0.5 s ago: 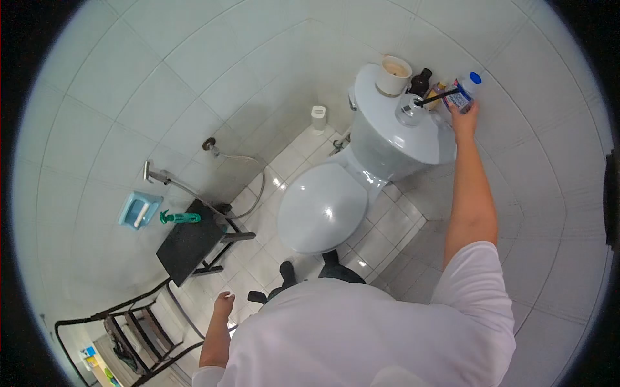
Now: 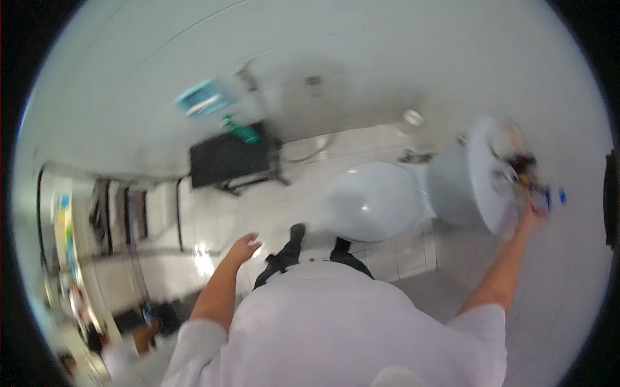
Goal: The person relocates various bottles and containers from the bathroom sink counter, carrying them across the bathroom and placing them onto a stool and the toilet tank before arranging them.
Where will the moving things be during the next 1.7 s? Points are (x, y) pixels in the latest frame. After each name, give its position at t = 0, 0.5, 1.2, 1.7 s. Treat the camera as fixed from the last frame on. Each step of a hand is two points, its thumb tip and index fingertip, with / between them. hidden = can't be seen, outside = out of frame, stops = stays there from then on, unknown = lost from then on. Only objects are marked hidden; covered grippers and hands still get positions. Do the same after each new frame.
left hand: (260, 242)/(254, 232) (232, 266)/(228, 261) (202, 283)/(201, 281) (202, 285)/(201, 282)
right hand: (528, 192)/(541, 196) (438, 207)/(457, 206) (239, 125)/(246, 110) (236, 141)/(250, 135)

